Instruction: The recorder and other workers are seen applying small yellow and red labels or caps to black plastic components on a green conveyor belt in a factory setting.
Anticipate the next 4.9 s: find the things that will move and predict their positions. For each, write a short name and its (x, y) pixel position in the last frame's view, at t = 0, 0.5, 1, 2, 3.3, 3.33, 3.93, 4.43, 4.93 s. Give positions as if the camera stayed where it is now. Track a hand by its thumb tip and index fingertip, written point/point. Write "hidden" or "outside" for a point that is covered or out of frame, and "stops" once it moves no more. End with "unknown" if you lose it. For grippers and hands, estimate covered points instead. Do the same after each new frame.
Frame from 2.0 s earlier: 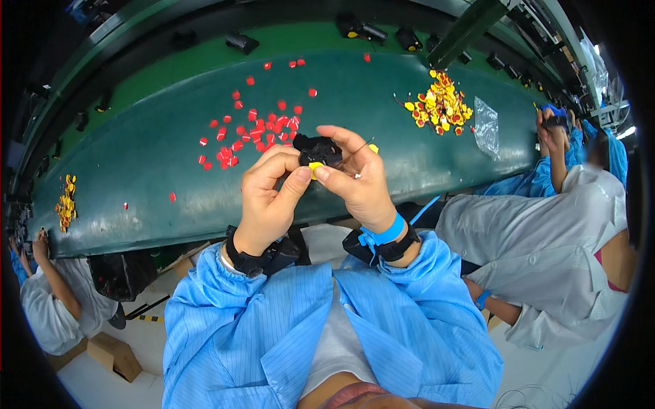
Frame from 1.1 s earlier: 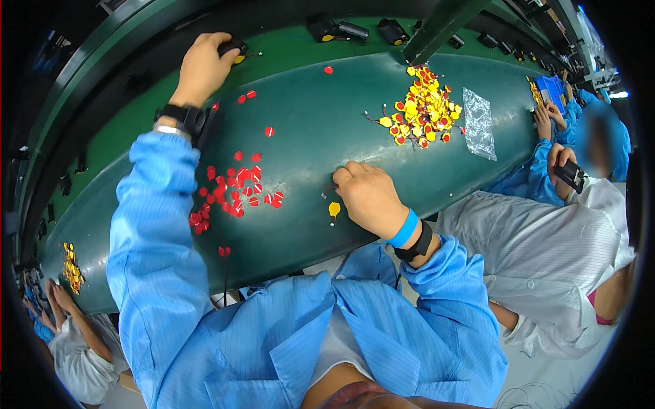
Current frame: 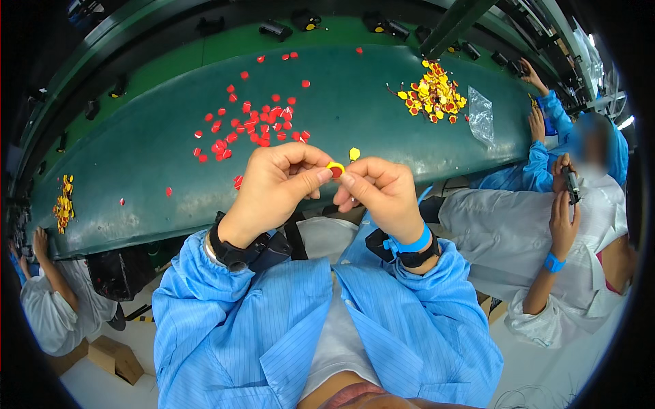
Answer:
yellow disc with wire: (335, 170) (359, 148) (475, 150) (462, 142) hidden hidden hidden hidden hidden
yellow disc with wire: (354, 154) (354, 154) (354, 154) (339, 154) (329, 163) (330, 161) (326, 157) (357, 127) (341, 121)
left hand: (328, 173)/(332, 164) (324, 162)/(330, 153) (298, 161)/(300, 158) (307, 174)/(310, 168) (321, 161)/(322, 166) (322, 161)/(323, 165) (316, 153)/(317, 154) (286, 140)/(291, 131) (258, 133)/(265, 115)
right hand: (348, 177)/(339, 180) (368, 155)/(357, 167) (472, 152)/(471, 158) (362, 154)/(355, 155) (340, 176)/(345, 171) (340, 175)/(346, 171) (338, 167)/(343, 164) (363, 139)/(365, 138) (349, 134)/(353, 135)

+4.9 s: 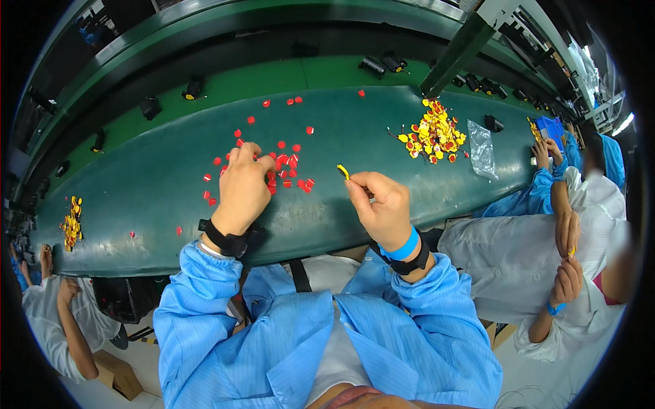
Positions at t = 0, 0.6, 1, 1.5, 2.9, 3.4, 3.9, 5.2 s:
yellow disc with wire: (343, 171) (394, 160) (419, 161) (378, 169) (360, 207) (366, 207) (368, 207) (345, 208)
black plastic housing: (305, 48) (305, 48) (322, 36) (345, 107) (354, 201) (354, 214) (346, 216) (341, 198)
left hand: (264, 179)/(271, 162) (280, 56)/(283, 50) (307, 47)/(307, 44) (301, 101)/(313, 95) (345, 198)/(347, 197) (339, 213)/(343, 194) (335, 200)/(343, 194) (333, 214)/(350, 190)
right hand: (350, 185)/(354, 185) (396, 176)/(399, 176) (419, 177)/(419, 180) (377, 185)/(378, 187) (373, 210)/(374, 205) (378, 202)/(378, 203) (374, 207)/(368, 207) (356, 209)/(358, 213)

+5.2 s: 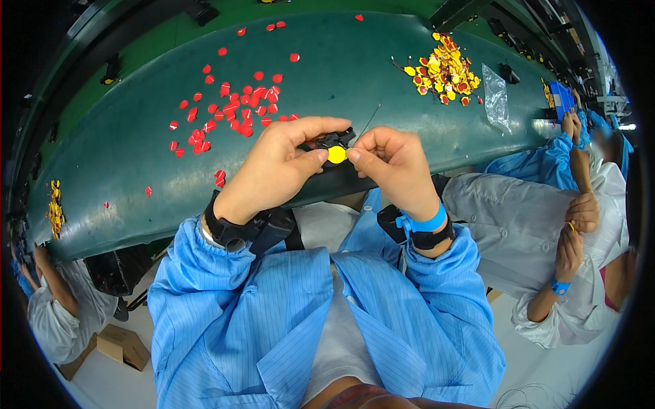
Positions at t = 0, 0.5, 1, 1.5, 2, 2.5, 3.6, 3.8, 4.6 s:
yellow disc with wire: hidden hidden hidden (517, 169) (517, 169) (435, 125) (347, 106) (367, 94) (340, 125)
yellow disc with wire: (337, 154) (331, 154) (325, 165) (175, 11) outside outside stops
black plastic housing: (332, 141) (330, 142) (319, 140) (171, 3) outside outside stops
black plastic housing: (202, 12) (202, 12) (202, 12) (202, 12) (202, 12) (202, 12) (202, 12) (202, 12) (300, 102)
left hand: (322, 158)/(344, 128) (328, 161)/(337, 128) (314, 171)/(326, 129) (167, 16)/(172, 2) outside (230, 62)/(240, 49) (336, 110)/(339, 100) outside/(283, 12) (287, 131)/(285, 108)
right hand: (352, 153)/(354, 158) (343, 157)/(345, 158) (328, 161)/(337, 168) (421, 81)/(425, 74) (491, 140)/(497, 135) (440, 138)/(444, 135) (344, 119)/(350, 116) (367, 110)/(373, 110) (351, 134)/(352, 139)

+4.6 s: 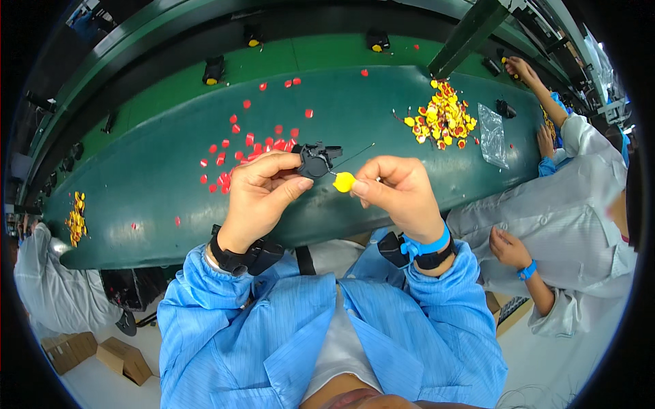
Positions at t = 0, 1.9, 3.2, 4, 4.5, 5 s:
yellow disc with wire: (344, 182) (321, 221) (235, 52) stops
black plastic housing: (316, 161) (322, 200) (229, 47) stops
yellow disc with wire: hidden hidden hidden (345, 166) (336, 186) (359, 181)
left hand: (306, 182)/(305, 164) (322, 220)/(320, 217) (224, 113)/(228, 98) (343, 173)/(343, 172) (329, 191)/(331, 191) (260, 174)/(263, 171)
right hand: (355, 185)/(356, 189) (328, 213)/(335, 167) (429, 115)/(432, 112) (358, 177)/(358, 170) (347, 193)/(341, 187) (365, 188)/(360, 194)

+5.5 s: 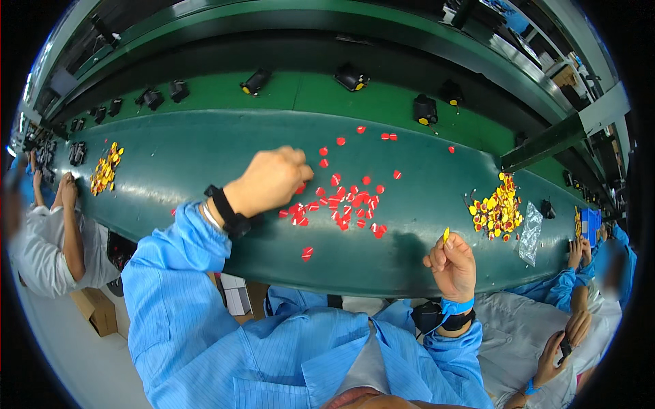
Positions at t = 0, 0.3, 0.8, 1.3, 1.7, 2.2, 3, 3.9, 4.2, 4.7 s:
yellow disc with wire: (446, 235) (455, 215) (445, 230) (429, 212) (414, 199) (399, 258) (407, 300) (395, 293) (387, 270) (370, 226)
black plastic housing: (179, 91) (179, 91) (179, 91) (190, 88) (241, 78) (393, 250) (414, 305) (405, 289) (336, 155) (283, 73)
left hand: (297, 181)/(301, 173) (284, 160)/(284, 155) (253, 139)/(262, 135) (192, 80)/(188, 97) (248, 103)/(244, 102) (360, 248)/(364, 239) (373, 281)/(369, 269) (383, 272)/(376, 271) (316, 158)/(308, 161) (279, 77)/(273, 72)
right hand: (449, 240)/(445, 245) (452, 233)/(447, 239) (448, 241)/(444, 245) (445, 233)/(441, 238) (428, 227)/(424, 233) (393, 248)/(393, 253) (397, 275)/(399, 280) (384, 275)/(394, 281) (430, 235)/(434, 224) (471, 203)/(473, 202)

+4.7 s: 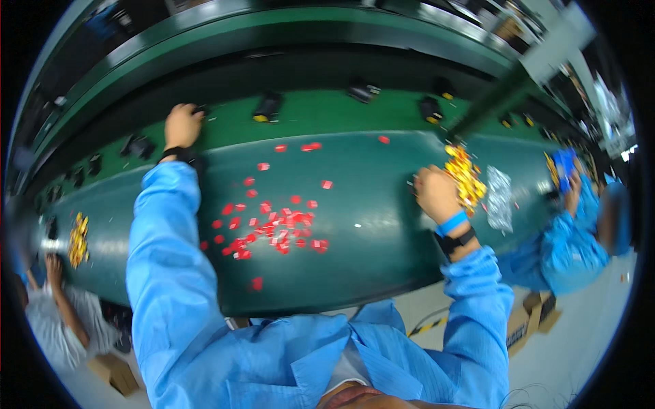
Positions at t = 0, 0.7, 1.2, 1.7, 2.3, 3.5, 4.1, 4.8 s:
yellow disc with wire: (258, 268) (200, 206) stops
black plastic housing: (199, 110) (193, 198) stops
yellow disc with wire: hidden (349, 239) (325, 286) (332, 292) (335, 278) (398, 229) (327, 276) (336, 303)
black plastic housing: (143, 147) (143, 147) (143, 147) (143, 147) (143, 147) (189, 131) (283, 302) (319, 386)
left hand: (200, 113)/(195, 109) (329, 257)/(336, 239) (317, 286)/(320, 283) (322, 299)/(327, 295) (327, 287)/(328, 284) (190, 114)/(188, 124) (301, 264)/(298, 248) (330, 318)/(323, 306)
right hand: (422, 185)/(423, 184) (368, 223)/(358, 227) (352, 288)/(353, 268) (346, 288)/(342, 296) (344, 280)/(341, 279) (406, 231)/(400, 233) (339, 277)/(338, 275) (345, 307)/(348, 306)

